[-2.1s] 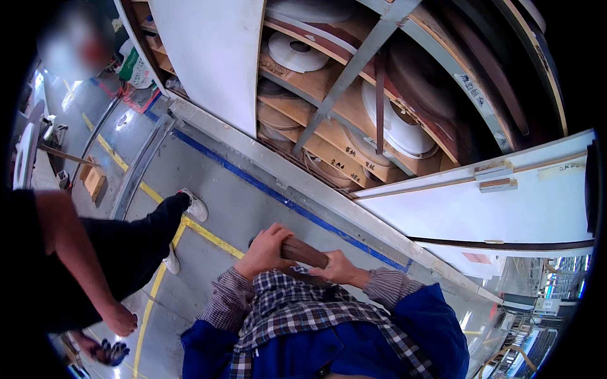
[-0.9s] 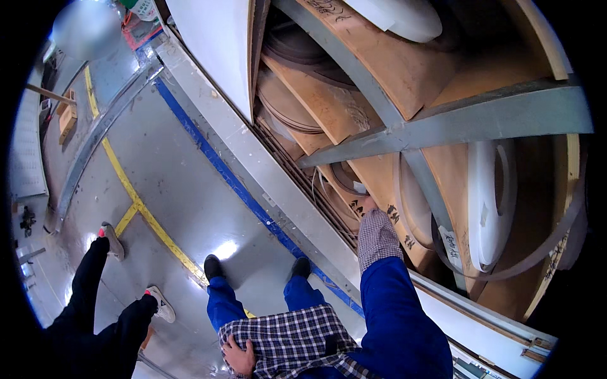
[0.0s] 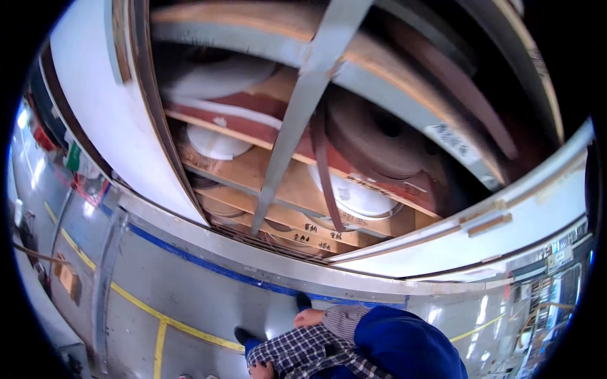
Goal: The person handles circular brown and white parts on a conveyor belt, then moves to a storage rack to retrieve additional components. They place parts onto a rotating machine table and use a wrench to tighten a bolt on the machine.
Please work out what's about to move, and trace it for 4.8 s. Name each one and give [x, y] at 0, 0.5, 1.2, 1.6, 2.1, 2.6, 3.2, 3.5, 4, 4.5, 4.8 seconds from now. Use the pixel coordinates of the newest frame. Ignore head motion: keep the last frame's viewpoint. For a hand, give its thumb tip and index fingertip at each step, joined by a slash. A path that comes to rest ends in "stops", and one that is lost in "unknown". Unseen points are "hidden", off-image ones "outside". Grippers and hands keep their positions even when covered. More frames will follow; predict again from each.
large brown edge-banding roll: [372, 133] [372, 133] [357, 139] [366, 133] [368, 152] [422, 200] outside outside [95, 320] hidden hidden
left hand: [268, 361]/[255, 361] [292, 263]/[290, 255] [337, 173]/[339, 175] [353, 157]/[366, 158] [382, 176]/[385, 173] [438, 242]/[424, 224] outside [255, 372]/[258, 355] [95, 286]/[115, 262] [24, 237]/[35, 217] unknown
right hand: [294, 325]/[295, 325] [379, 205]/[378, 195] [364, 173]/[364, 116] [383, 166]/[376, 115] [375, 194]/[376, 148] [422, 253]/[436, 199] outside [255, 378]/[246, 366] [116, 290]/[121, 299] [33, 239]/[43, 253] unknown

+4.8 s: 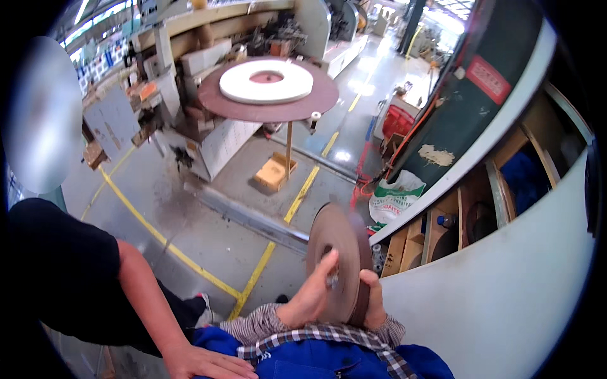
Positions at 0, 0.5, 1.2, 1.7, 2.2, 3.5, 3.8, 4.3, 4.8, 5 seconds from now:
large brown edge-banding roll: [339, 263] [365, 158] [400, 140] [376, 133] [386, 93] [285, 33] [255, 50] [233, 67] [228, 68] [228, 68]
left hand: [331, 256]/[344, 260] [329, 171]/[333, 168] [364, 173]/[357, 176] [295, 146]/[292, 143] [308, 108]/[296, 91] [310, 90]/[287, 86] [306, 90]/[289, 90] [307, 88]/[292, 88] [303, 88]/[289, 89] [293, 84]/[283, 88]
right hand: [364, 272]/[342, 266] [396, 142]/[374, 147] [426, 122]/[416, 124] [413, 121]/[408, 124] [409, 89]/[399, 91] [292, 26]/[285, 29] [264, 47]/[252, 53] [247, 74]/[231, 69] [251, 65]/[244, 59] [283, 71]/[280, 67]

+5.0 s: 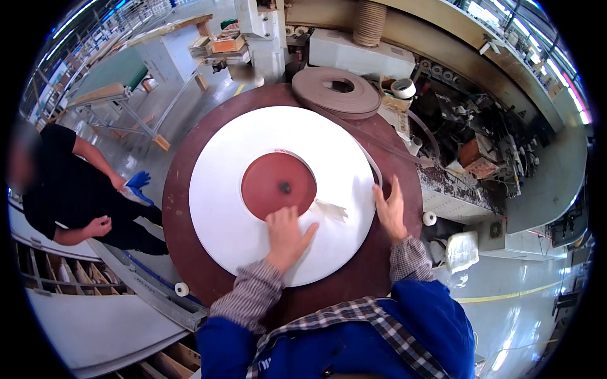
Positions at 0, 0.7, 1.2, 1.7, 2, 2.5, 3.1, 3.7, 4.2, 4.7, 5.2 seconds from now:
large white edge-banding roll: [282, 193] [276, 212] [272, 213] [276, 204] [277, 203] [237, 289] [232, 325] outside [107, 341] [74, 284] [60, 247]
left hand: [317, 226]/[296, 210] [325, 245]/[304, 235] [340, 210]/[318, 206] [347, 202]/[318, 194] [370, 202]/[336, 188] [380, 280]/[369, 254] outside/[267, 378] outside/[126, 371] [101, 342]/[99, 319] [72, 285]/[76, 266] [57, 248]/[60, 232]
right hand: [374, 188]/[394, 176] [362, 207]/[380, 194] [281, 135]/[296, 122] [284, 112]/[307, 119] [294, 88]/[326, 89] outside/[108, 46] [482, 257]/[489, 200] outside [101, 354]/[87, 346] [64, 285]/[55, 274] [51, 247]/[45, 236]

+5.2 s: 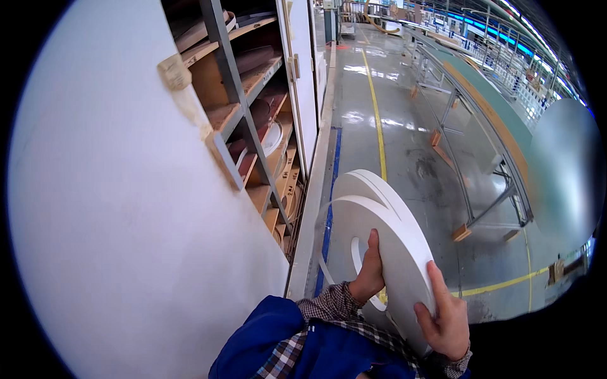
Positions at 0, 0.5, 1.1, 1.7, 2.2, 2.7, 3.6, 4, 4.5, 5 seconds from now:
large white edge-banding roll: [381, 254] [364, 161] [323, 137] [320, 130] [342, 155] [323, 190] [290, 211] [290, 211] [292, 210] [293, 224]
left hand: [369, 230]/[401, 230] [357, 148]/[367, 152] [332, 113]/[329, 119] [314, 117]/[316, 121] [345, 166]/[339, 157] [323, 206]/[311, 205] [295, 209]/[293, 205] [314, 193]/[314, 189] [366, 195]/[363, 189] [395, 235]/[390, 233]
right hand: [419, 311]/[433, 264] [417, 158]/[408, 135] [370, 123]/[365, 116] [362, 116]/[351, 105] [354, 117]/[340, 119] [331, 154]/[318, 160] [285, 184]/[276, 184] [283, 184]/[271, 184] [288, 179]/[268, 180] [293, 229]/[277, 234]

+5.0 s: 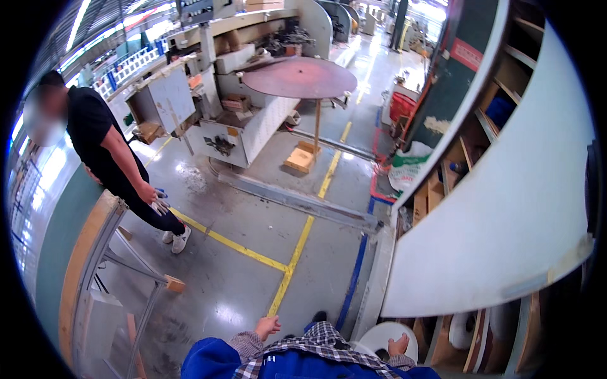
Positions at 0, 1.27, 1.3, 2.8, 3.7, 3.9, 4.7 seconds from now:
large brown edge-banding roll: hidden [254, 60] [254, 60] [292, 67] [305, 64] [307, 63] [323, 52]
left hand: [278, 317]/[279, 323] [269, 79]/[259, 67] [268, 77]/[258, 66] [303, 87]/[302, 76] [333, 90]/[329, 90] [343, 90]/[340, 91] [347, 74]/[346, 74]
right hand: [389, 340]/[404, 334] [355, 105]/[359, 101] [357, 105]/[361, 101] [379, 130]/[381, 127] [409, 133]/[408, 132] [389, 107]/[388, 106] [360, 72]/[359, 70]

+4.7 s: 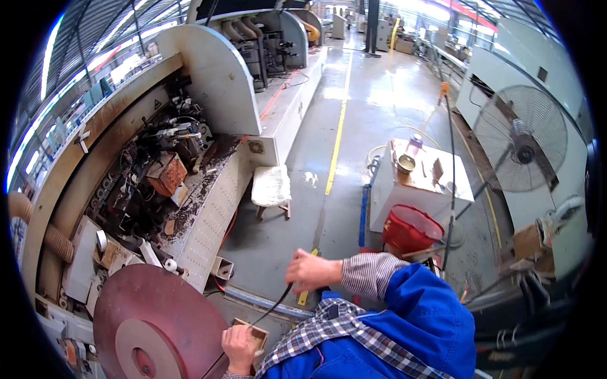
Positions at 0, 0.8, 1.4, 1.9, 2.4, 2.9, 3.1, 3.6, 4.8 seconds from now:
large brown edge-banding roll: [148, 354] [124, 325] [119, 315] [108, 290] [109, 301] [106, 294] [102, 284] [101, 284] hidden
left hand: [250, 330]/[249, 329] [156, 268]/[159, 273] [153, 266]/[156, 270] [145, 258]/[147, 262] [141, 271]/[143, 276] [142, 256]/[143, 259] [142, 252]/[142, 255] [140, 232]/[141, 234] [166, 150]/[163, 153]
right hand: [295, 293]/[292, 283] [161, 186]/[158, 187] [138, 216]/[138, 217] [135, 198]/[134, 197] [142, 188]/[139, 191] [139, 191]/[139, 190] [144, 172]/[143, 172] [147, 175]/[149, 176] [212, 167]/[208, 170]

